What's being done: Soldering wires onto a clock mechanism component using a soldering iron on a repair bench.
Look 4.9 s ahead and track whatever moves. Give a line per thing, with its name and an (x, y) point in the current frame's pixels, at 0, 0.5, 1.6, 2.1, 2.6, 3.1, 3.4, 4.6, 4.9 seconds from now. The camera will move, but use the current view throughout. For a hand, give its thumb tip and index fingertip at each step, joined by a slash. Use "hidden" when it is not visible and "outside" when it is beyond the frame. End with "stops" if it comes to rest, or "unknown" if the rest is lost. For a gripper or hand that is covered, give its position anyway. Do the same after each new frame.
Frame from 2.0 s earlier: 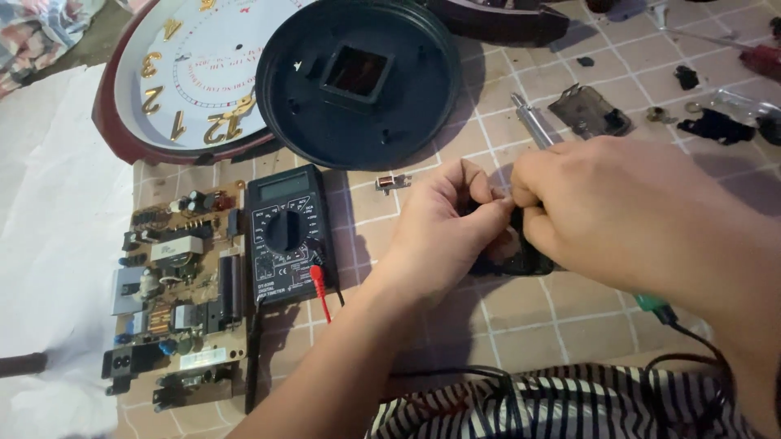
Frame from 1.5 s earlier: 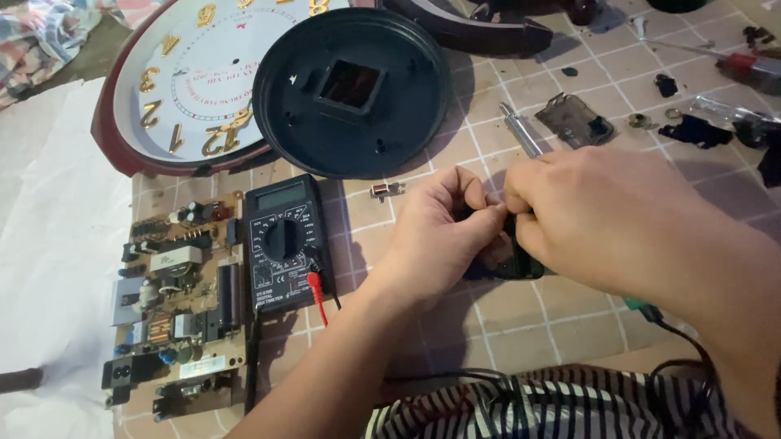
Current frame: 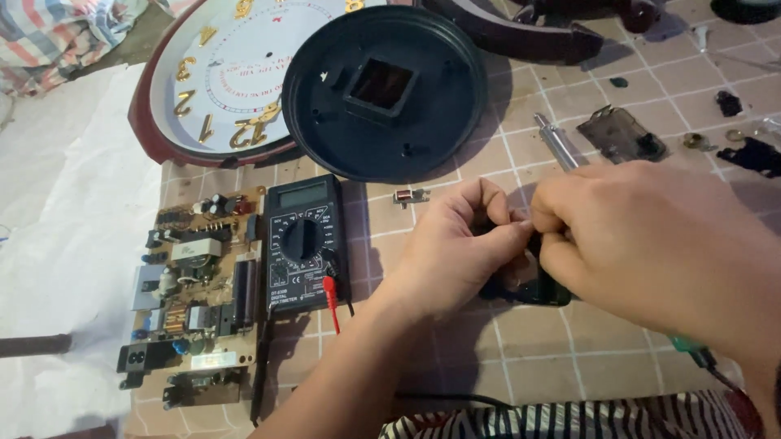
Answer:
right hand: (562, 236)/(569, 248) (556, 243)/(554, 242) (561, 244)/(558, 245) (558, 245)/(556, 242) (561, 249)/(555, 245) (560, 253)/(557, 252) (563, 246)/(555, 248) (564, 240)/(553, 233) (563, 254)/(550, 240)

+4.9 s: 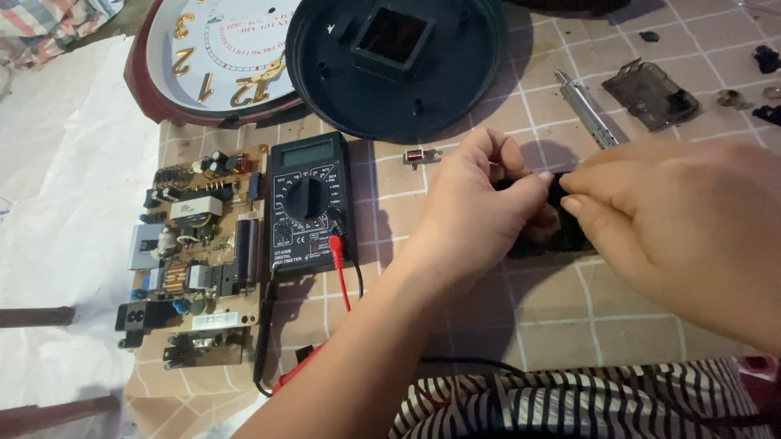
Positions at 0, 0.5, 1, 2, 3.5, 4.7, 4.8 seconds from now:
right hand: (576, 202)/(562, 190) (567, 211)/(571, 214) (558, 217)/(568, 215) (556, 222)/(583, 230) (541, 233)/(563, 213) stops

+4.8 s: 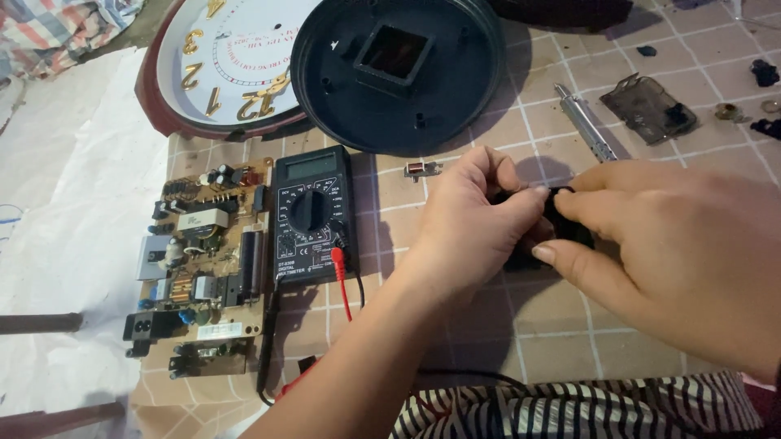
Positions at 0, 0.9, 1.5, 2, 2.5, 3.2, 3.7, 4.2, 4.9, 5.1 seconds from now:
left hand: (545, 190)/(514, 193) (541, 190)/(506, 190) (542, 189)/(506, 189) (544, 187)/(504, 190) (542, 189)/(502, 191) (545, 173)/(508, 183) (538, 174)/(514, 173) (546, 183)/(523, 177) (550, 175)/(541, 169) (545, 177)/(535, 175)
right hand: (545, 250)/(563, 235) (538, 248)/(554, 225) (541, 251)/(552, 220) (537, 251)/(556, 219) (539, 253)/(560, 225) (565, 198)/(552, 184) (571, 188)/(568, 185) (577, 196)/(564, 189) (572, 197)/(566, 192) (570, 202)/(560, 198)

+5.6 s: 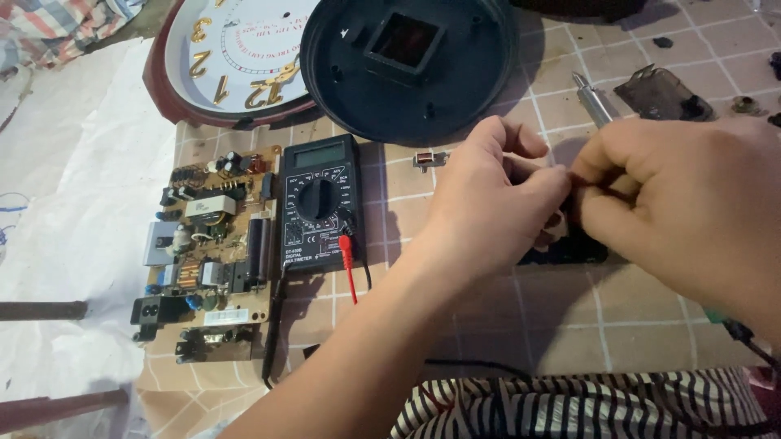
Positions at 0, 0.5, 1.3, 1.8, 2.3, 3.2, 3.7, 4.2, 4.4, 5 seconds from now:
left hand: (560, 172)/(540, 155) (558, 179)/(537, 158) (558, 175)/(532, 158) (563, 172)/(536, 165) (565, 174)/(542, 166) (573, 175)/(558, 170) (573, 183)/(568, 177) (560, 188)/(558, 163) (563, 191)/(557, 167) (571, 188)/(562, 170)

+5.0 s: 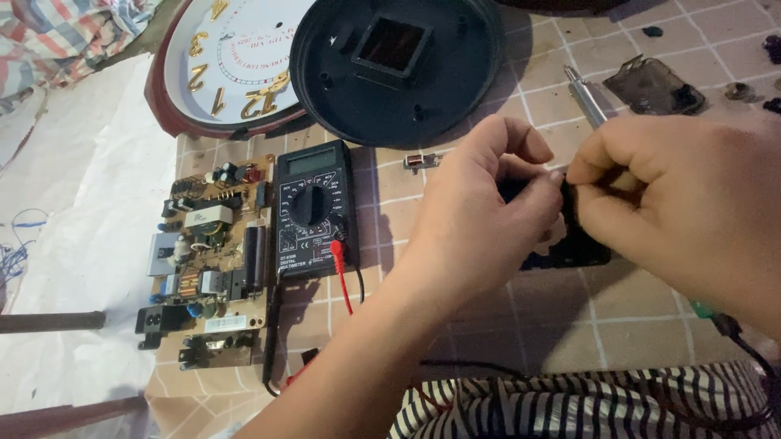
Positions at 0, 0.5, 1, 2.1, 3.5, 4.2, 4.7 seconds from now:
black square clock mechanism housing: (556, 221) (558, 215) (562, 204) (581, 173) (549, 182) (477, 161) (450, 164)
left hand: (555, 180)/(546, 163) (561, 171)/(539, 164) (543, 139)/(551, 140) (525, 128)/(564, 129) (515, 133)/(562, 141) (417, 127)/(466, 124) (389, 144)/(431, 131)
right hand: (589, 191)/(577, 181) (597, 188)/(582, 183) (596, 175)/(590, 170) (643, 125)/(632, 113) (624, 106)/(607, 102) (686, 161)/(698, 123) (652, 219)/(668, 131)

